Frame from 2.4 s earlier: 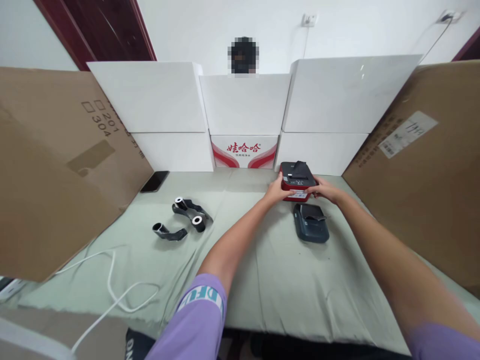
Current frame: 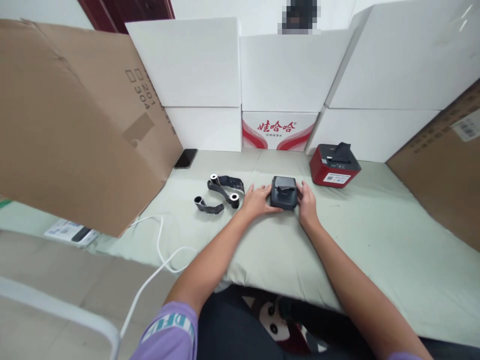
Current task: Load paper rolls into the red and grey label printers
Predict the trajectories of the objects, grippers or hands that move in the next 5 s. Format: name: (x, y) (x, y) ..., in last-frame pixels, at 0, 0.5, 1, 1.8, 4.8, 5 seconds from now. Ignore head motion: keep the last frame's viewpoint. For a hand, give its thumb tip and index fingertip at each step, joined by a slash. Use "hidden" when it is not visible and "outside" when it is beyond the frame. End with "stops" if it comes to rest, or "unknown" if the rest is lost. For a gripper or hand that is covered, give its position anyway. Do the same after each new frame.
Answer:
grey label printer: (283, 193) (285, 193) (286, 192) (286, 194) hidden (289, 177)
paper roll with black strip: (234, 200) (234, 200) (234, 200) (234, 200) (251, 182) (270, 183)
paper roll with black strip: hidden (286, 185) (285, 184) (285, 184) (207, 192) (207, 192)
right hand: (306, 184)/(300, 179) (304, 177)/(297, 171) (282, 187)/(282, 183) (281, 186)/(285, 182) (246, 188)/(243, 180) (273, 189)/(268, 178)

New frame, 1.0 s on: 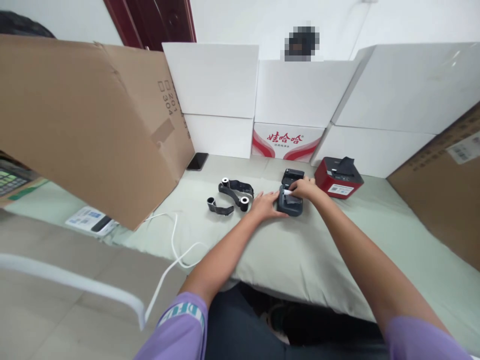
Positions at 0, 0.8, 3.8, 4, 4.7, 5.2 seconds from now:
grey label printer: (291, 199) (291, 201) hidden (294, 185) (288, 198) (290, 200)
paper roll with black strip: (245, 203) (245, 203) (261, 187) (279, 189) (304, 189) (307, 194)
paper roll with black strip: (290, 192) (291, 192) (218, 194) stops
right hand: (287, 194)/(287, 190) (286, 194)/(290, 190) (257, 192)/(254, 185) (282, 195)/(278, 185) (303, 190)/(304, 179) (304, 187)/(304, 180)

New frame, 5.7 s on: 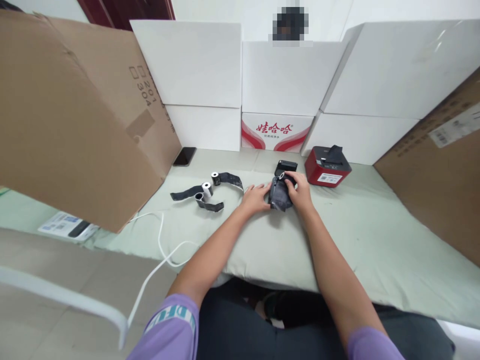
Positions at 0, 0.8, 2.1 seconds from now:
right hand: (287, 180)/(282, 174) (290, 178)/(299, 167) (290, 182)/(289, 176)

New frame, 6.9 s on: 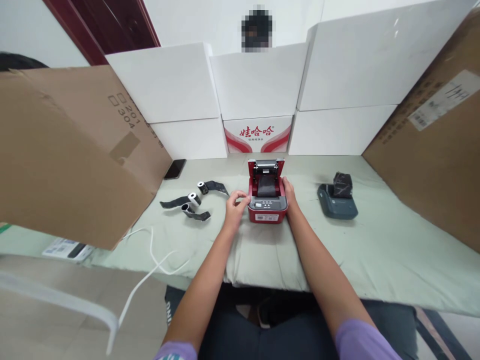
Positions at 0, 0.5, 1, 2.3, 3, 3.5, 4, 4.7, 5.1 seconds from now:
paper roll with black strip: (203, 187) (203, 187) (203, 187) (203, 187) (203, 187) (205, 184) (230, 171) (267, 188) (267, 189)
paper roll with black strip: (266, 186) (267, 186) (271, 189) (213, 168) (213, 177) stops
left hand: (250, 197)/(247, 200) (258, 188)/(260, 188) (263, 192)/(268, 191) (217, 172)/(216, 167) (202, 177)/(202, 178) (207, 189)/(208, 184) (237, 159)/(237, 159) (267, 187)/(266, 187) (264, 188)/(265, 192)

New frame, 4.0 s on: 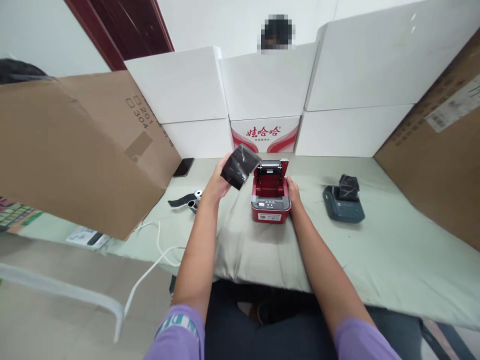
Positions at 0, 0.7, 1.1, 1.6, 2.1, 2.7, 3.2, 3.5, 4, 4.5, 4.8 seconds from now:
red label printer: (271, 201) (270, 203) (270, 202) (272, 201) (272, 200) (271, 199) (271, 198) (271, 198) (303, 165) (309, 165) (309, 165)
paper roll with black strip: (231, 170) (269, 188) (269, 189) (271, 196) hidden hidden hidden hidden hidden hidden hidden
left hand: (241, 159)/(242, 159) (271, 187)/(270, 188) (268, 188)/(269, 192) (267, 198)/(268, 195) (264, 201)/(269, 199) (257, 192)/(256, 176) (256, 193)/(254, 180) (264, 221)/(254, 183) (300, 180)/(288, 150) (300, 186)/(289, 164) (277, 202)/(275, 184)

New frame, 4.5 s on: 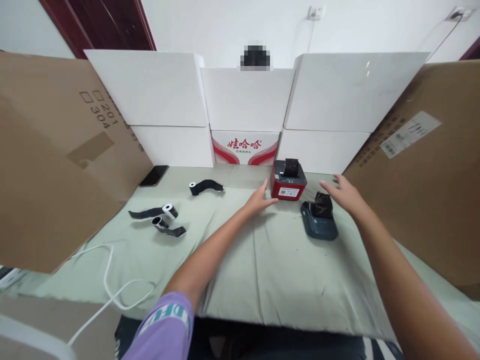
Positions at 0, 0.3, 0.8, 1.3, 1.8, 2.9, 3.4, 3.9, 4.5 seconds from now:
grey label printer: (319, 221) (314, 217) (247, 214) (248, 219) stops
paper roll with black strip: (322, 203) (322, 203) (322, 203) (322, 203) (322, 203) (322, 203) (322, 203) (322, 203) (256, 207)
left hand: (279, 202)/(269, 178) (255, 218)/(253, 198) (238, 213)/(242, 205) (236, 214)/(238, 212) (234, 217)/(239, 214) (231, 216)/(238, 212) stops
right hand: (314, 187)/(327, 179) (303, 226)/(336, 208) (236, 223)/(263, 197) (245, 217)/(265, 201) (259, 210)/(266, 201) (262, 210)/(263, 202) unknown

